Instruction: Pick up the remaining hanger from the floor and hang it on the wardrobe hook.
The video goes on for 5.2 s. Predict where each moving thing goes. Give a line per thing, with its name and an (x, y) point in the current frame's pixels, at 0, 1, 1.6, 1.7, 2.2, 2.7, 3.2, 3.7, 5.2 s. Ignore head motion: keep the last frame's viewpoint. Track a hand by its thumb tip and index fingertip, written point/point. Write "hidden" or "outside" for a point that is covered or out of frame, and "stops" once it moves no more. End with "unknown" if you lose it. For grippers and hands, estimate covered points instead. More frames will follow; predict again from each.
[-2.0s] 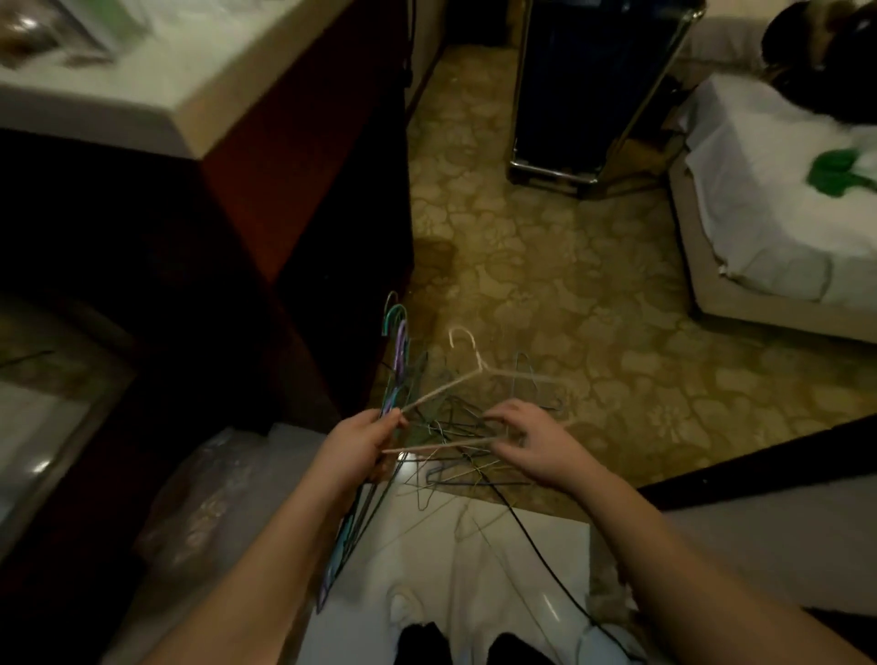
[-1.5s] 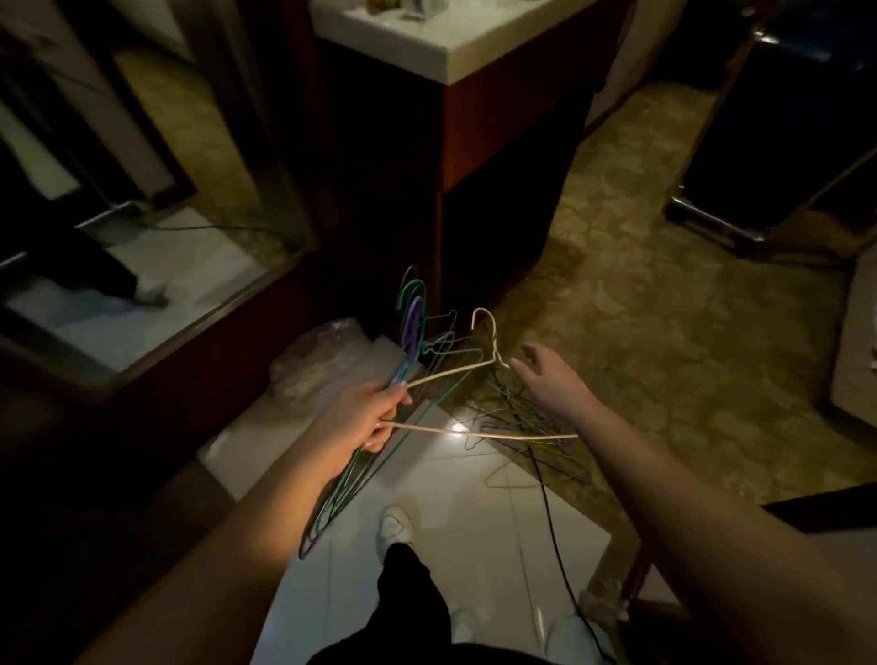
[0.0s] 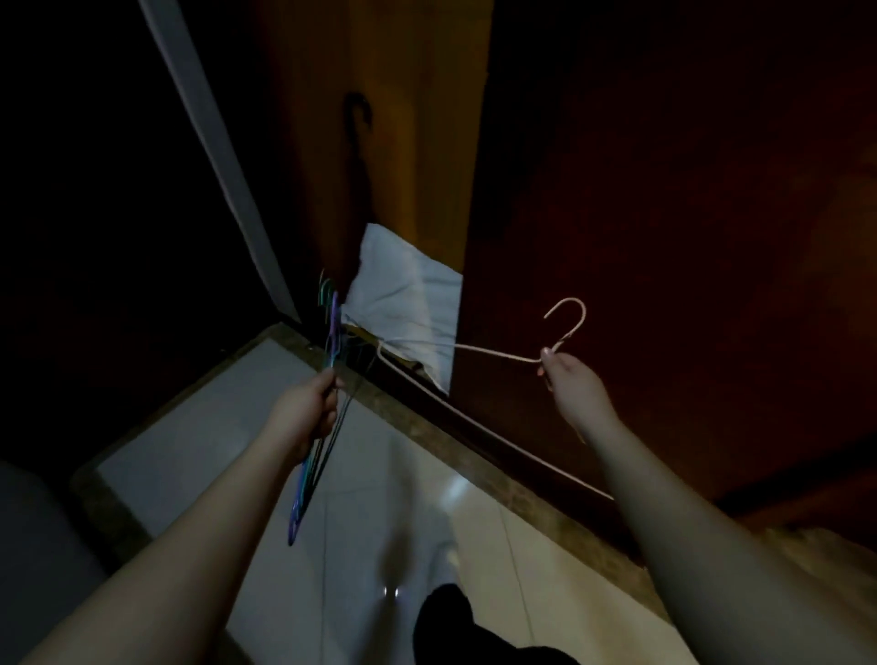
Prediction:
white wire hanger: (514, 398) (383, 120) outside outside outside outside outside outside outside
purple hanger: (318, 418) (230, 80) outside outside outside outside outside outside outside
bunch of colored hangers: (322, 414) (232, 74) outside outside outside outside outside outside outside
left hand: (331, 372)/(341, 387) (231, 33)/(242, 45) outside outside outside outside outside outside outside
right hand: (545, 349)/(535, 374) (384, 69)/(390, 80) outside outside outside outside outside outside outside

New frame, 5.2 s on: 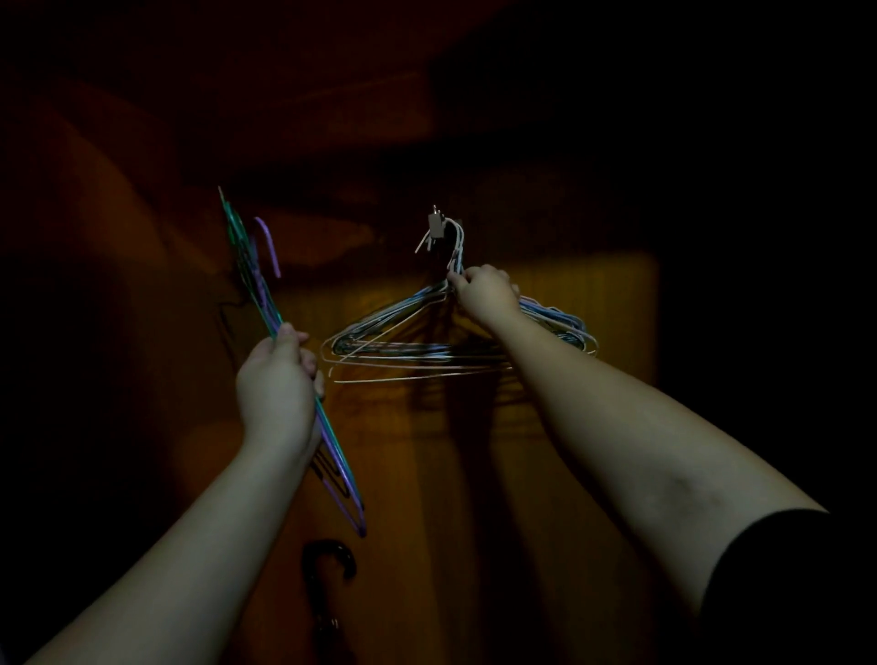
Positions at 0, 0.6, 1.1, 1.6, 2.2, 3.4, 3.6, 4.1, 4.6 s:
green wire hanger: hidden hidden hidden (307, 499) (268, 536) (412, 552) (440, 539) (492, 453) (489, 350)
purple hanger: (312, 391) (318, 405) (311, 444) (307, 523) (237, 582) (261, 654) (264, 648) (285, 528) (301, 434)
bunch of colored hangers: (297, 373) (306, 388) (298, 427) (300, 504) (228, 567) (261, 649) (267, 643) (276, 517) (285, 432)
left hand: (285, 324)/(311, 336) (296, 338)/(318, 351) (292, 374)/(316, 386) (289, 449)/(317, 458) (231, 502)/(255, 511) (295, 579)/(303, 602) (293, 571)/(301, 593) (273, 463)/(283, 473) (275, 372)/(287, 385)
right hand: (453, 271)/(462, 278) (450, 269)/(461, 281) (456, 273)/(475, 266) (278, 417)/(288, 427) (260, 471)/(261, 480) (395, 471)/(400, 489) (425, 462)/(435, 481) (480, 381)/(477, 399) (489, 285)/(492, 293)

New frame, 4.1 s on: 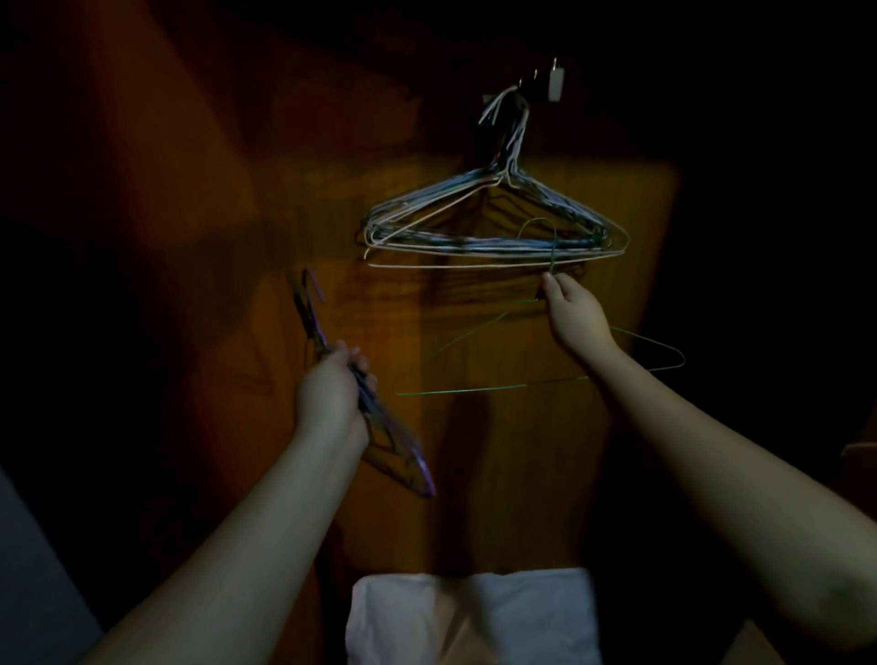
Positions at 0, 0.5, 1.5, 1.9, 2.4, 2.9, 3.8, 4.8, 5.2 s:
green wire hanger: (545, 343) (541, 247) (500, 224) stops
dark teal wire hanger: hidden hidden hidden hidden hidden hidden (388, 534) (496, 513) (515, 520)
purple hanger: (367, 404) (390, 311) (394, 304) (392, 312) (385, 330) (371, 450) (371, 550) (406, 531) (404, 528)
bunch of colored hangers: (356, 395) (372, 308) (375, 298) (374, 306) (369, 326) (358, 438) (364, 550) (402, 528) (400, 524)
left hand: (344, 342)/(362, 351) (355, 240)/(376, 256) (363, 233)/(379, 247) (360, 241)/(377, 253) (356, 258)/(373, 267) (354, 378)/(366, 391) (386, 500)/(398, 511) (428, 490)/(440, 504) (434, 484)/(445, 496)
right hand: (548, 273)/(534, 291) (562, 174)/(553, 186) (524, 151)/(511, 163) (515, 150)/(513, 162) (511, 151)/(519, 165) (426, 322)/(423, 339) (408, 462)/(411, 457) (484, 406)/(486, 428) (497, 404)/(498, 429)

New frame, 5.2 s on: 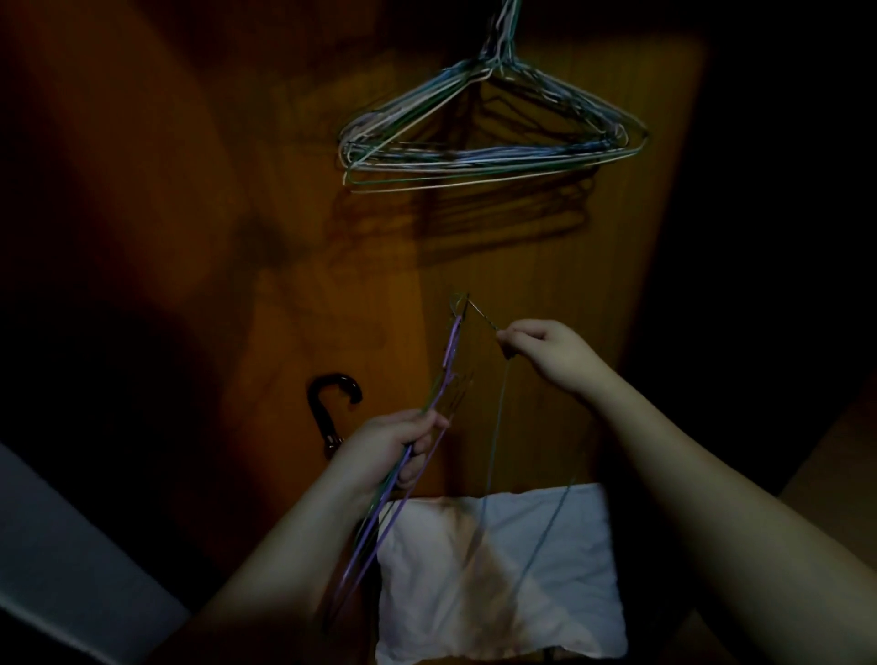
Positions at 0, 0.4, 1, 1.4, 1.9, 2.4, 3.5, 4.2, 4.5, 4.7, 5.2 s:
dark teal wire hanger: (521, 446) (541, 411) (544, 409) (570, 412) (559, 302) (541, 195) (494, 113) stops
purple hanger: (408, 459) (403, 457) (387, 441) (387, 451) (401, 450) (373, 349) (374, 289) (381, 313) (378, 323) (374, 354) (413, 411)
bunch of colored hangers: (404, 457) (403, 453) (390, 438) (388, 444) (398, 443) (369, 342) (369, 282) (377, 303) (374, 316) (368, 347) (403, 404)
left hand: (436, 416)/(449, 427) (430, 424)/(437, 426) (416, 422)/(423, 444) (408, 423)/(418, 434) (407, 394)/(420, 393) (371, 278)/(390, 288) (370, 218)/(388, 232) (383, 247)/(400, 261) (382, 259)/(400, 272) (383, 283)/(400, 297) (427, 358)/(443, 369)
right hand: (499, 331)/(501, 357) (497, 341)/(494, 356) (495, 373)/(498, 394) (536, 371)/(532, 390) (609, 241)/(598, 253) (568, 118)/(561, 140) (517, 12)/(509, 38) (517, 17)/(519, 43) (521, 20)/(534, 30) (508, 85)/(505, 97) (449, 344)/(447, 338)

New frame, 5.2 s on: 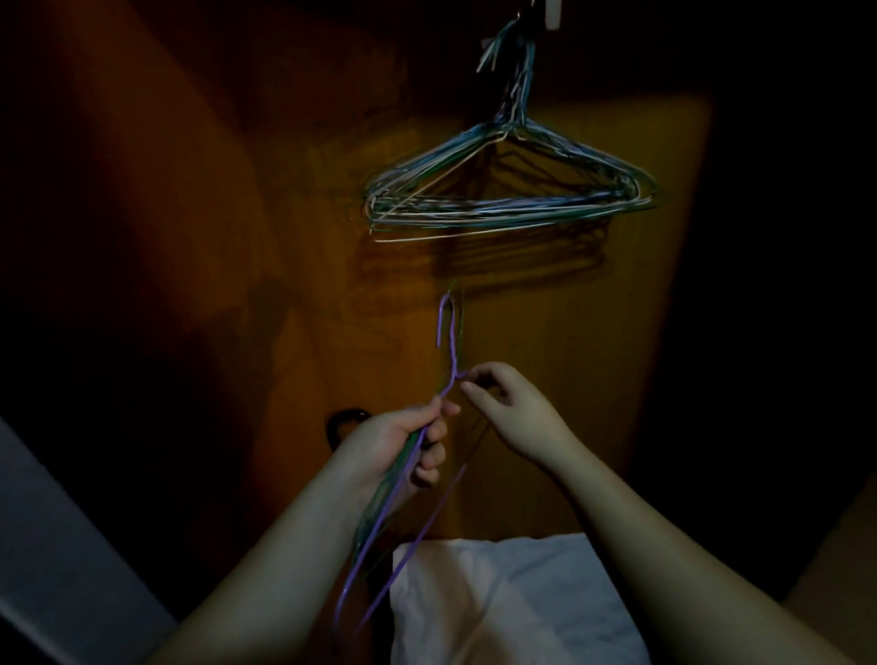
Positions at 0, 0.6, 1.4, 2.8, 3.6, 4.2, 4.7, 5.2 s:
purple hanger: (428, 452) (450, 454) (489, 454) (543, 161) (510, 179) stops
bunch of colored hangers: (418, 446) (439, 450) (449, 446) (380, 360) (405, 378) (411, 375) (402, 389) (416, 416)
left hand: (443, 401)/(458, 411) (466, 413)/(485, 421) (468, 402)/(490, 415) (400, 325)/(396, 339) (425, 339)/(425, 362) (431, 339)/(447, 353) (425, 348)/(441, 360) (441, 381)/(460, 395)
right hand: (464, 385)/(462, 380) (469, 380)/(480, 376) (493, 373)/(501, 379) (579, 76)/(576, 96) (535, 88)/(530, 112) (530, 87)/(533, 94) (538, 105)/(551, 105) (472, 349)/(466, 351)

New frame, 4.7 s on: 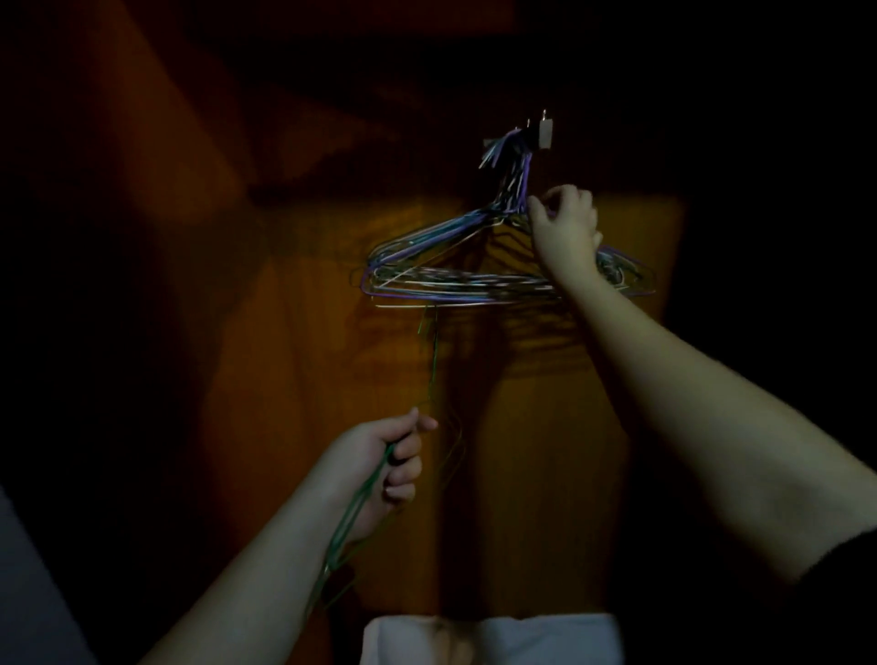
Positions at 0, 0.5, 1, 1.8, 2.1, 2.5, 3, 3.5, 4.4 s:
green wire hanger: hidden (418, 491) (456, 482) (542, 452) (566, 347) (583, 238) (532, 230) (507, 254) (504, 257)
bunch of colored hangers: (395, 455) (407, 483) (418, 489) (401, 467) (386, 441) (392, 409) (383, 408) (376, 442) (381, 449)
left hand: (420, 415)/(435, 428) (434, 450)/(451, 464) (445, 455)/(469, 467) (417, 435)/(438, 446) (405, 404)/(409, 427) (420, 377)/(410, 397) (400, 377)/(420, 389) (396, 413)/(411, 423) (395, 424)/(412, 434)
right hand: (532, 201)/(543, 200) (464, 416)/(458, 418) (472, 416)/(468, 427) (541, 383)/(542, 409) (583, 282)/(578, 307) (601, 166)/(587, 187) (546, 156)/(541, 169) (521, 186)/(521, 201) (520, 190)/(531, 202)

